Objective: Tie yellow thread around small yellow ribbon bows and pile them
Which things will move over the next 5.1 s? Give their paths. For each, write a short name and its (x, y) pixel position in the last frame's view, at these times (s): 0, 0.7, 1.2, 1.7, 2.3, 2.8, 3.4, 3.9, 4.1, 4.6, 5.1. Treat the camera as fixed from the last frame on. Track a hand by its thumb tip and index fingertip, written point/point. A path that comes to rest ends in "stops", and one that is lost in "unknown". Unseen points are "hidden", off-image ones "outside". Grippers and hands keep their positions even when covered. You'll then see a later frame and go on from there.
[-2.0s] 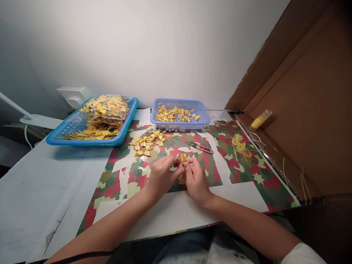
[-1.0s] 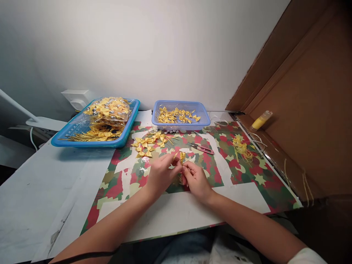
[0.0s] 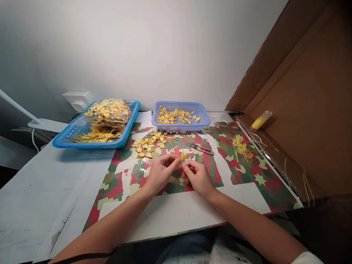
yellow ribbon bow with thread loop: (184, 158) (185, 158) (183, 162) (185, 162) (184, 166) (184, 168) (186, 173) (188, 167) stops
left hand: (182, 159)/(181, 163) (185, 160)/(182, 166) (182, 163)/(180, 167) (179, 161)/(180, 164) (178, 166)/(178, 169) (179, 167)/(178, 171) (177, 171)/(178, 173) (167, 157)/(175, 152) (189, 159)/(192, 158) (188, 155)/(188, 156) (184, 153)/(184, 162)
right hand: (182, 164)/(181, 171) (184, 166)/(182, 173) (186, 159)/(183, 160) (192, 155)/(188, 157) (224, 134)/(224, 135) (216, 132)/(214, 132) (215, 129)/(213, 132) (205, 136)/(200, 139) (195, 137)/(192, 139) (184, 152)/(182, 154) (185, 155)/(183, 157)

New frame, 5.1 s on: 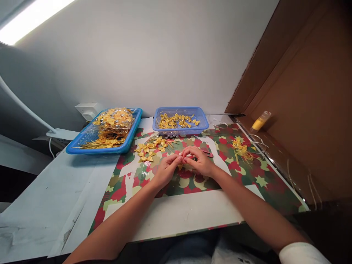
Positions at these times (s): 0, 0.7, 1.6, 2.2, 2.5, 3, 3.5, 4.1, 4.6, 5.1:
left hand: (183, 156)/(183, 165) (181, 159)/(180, 173) (184, 162)/(184, 172) (184, 164)/(184, 167) (182, 171)/(182, 174) (187, 164)/(186, 166) (186, 161)/(187, 163) (185, 158)/(186, 161) (183, 156)/(183, 159) (174, 152)/(172, 159)
right hand: (184, 158)/(183, 160) (187, 153)/(188, 156) (183, 156)/(183, 158) (186, 154)/(185, 156) (188, 151)/(188, 154) (186, 154)/(184, 156) (182, 169)/(185, 171) (182, 171)/(184, 174) (185, 168)/(185, 172) (187, 166)/(186, 172)

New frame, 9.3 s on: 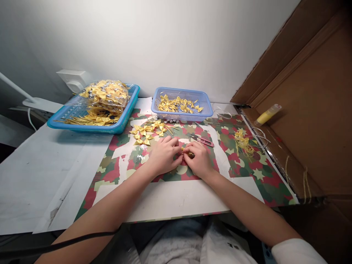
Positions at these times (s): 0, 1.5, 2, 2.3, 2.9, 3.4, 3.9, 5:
pink thread snips: (203, 141) (203, 141) (202, 138) (202, 138) (196, 150) (196, 150) (197, 150) (207, 140)
left hand: (182, 155)/(178, 156) (176, 155)/(177, 158) (178, 154)/(176, 157) (178, 153)/(176, 157) (177, 150)/(176, 156) (177, 150)/(176, 156) (177, 148)/(174, 154) (186, 153)/(179, 154)
right hand: (186, 152)/(183, 156) (189, 153)/(189, 157) (198, 141)/(202, 139) (201, 141)/(207, 142) (192, 153)/(201, 154) (190, 152)/(200, 155) (192, 150)/(200, 152) (187, 143)/(188, 144)

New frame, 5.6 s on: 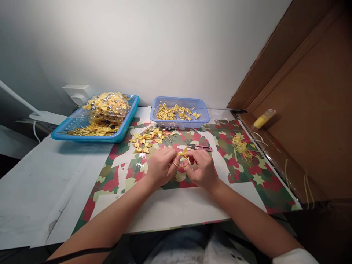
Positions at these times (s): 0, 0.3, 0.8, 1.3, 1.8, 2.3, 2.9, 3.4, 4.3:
yellow ribbon bow with thread loop: (183, 153) (183, 155) (184, 158) (181, 169) (185, 158) (181, 152) (182, 156) stops
left hand: (178, 156)/(172, 165) (181, 157)/(174, 167) (183, 158)/(173, 167) (183, 163)/(179, 161) (183, 155)/(182, 147) (181, 153)/(180, 148) (184, 154)/(182, 156) (183, 159)/(184, 158) (182, 159)/(184, 159)
right hand: (185, 160)/(185, 162) (187, 158)/(184, 162) (187, 159)/(189, 167) (186, 165)/(187, 171) (191, 160)/(194, 164) (185, 160)/(187, 161) (185, 157)/(185, 160) (187, 158)/(188, 166) (187, 159)/(189, 168)

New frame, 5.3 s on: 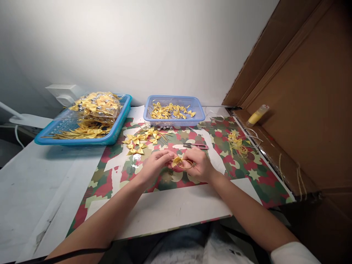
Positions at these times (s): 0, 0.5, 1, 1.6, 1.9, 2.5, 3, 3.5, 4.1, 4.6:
yellow ribbon bow with thread loop: (177, 161) (181, 160) (182, 157) (176, 150) stops
pink thread snips: (197, 146) (196, 147) (197, 142) (187, 153) (187, 154) (192, 148) (188, 155) stops
left hand: (176, 156)/(176, 163) (180, 161)/(174, 156) (178, 160)/(179, 160) (172, 157)/(178, 159) (173, 159)/(179, 161) (174, 154)/(170, 154) (176, 154)/(173, 149) (174, 155)/(172, 150) (174, 155)/(172, 150) (173, 155)/(171, 153)
right hand: (183, 160)/(188, 167) (194, 146)/(195, 147) (195, 143)/(198, 146) (189, 155)/(187, 159) (188, 156)/(186, 160) (192, 150)/(191, 154) (185, 159)/(189, 158) (184, 159)/(186, 157) (184, 158)/(187, 159) (185, 157)/(189, 159)

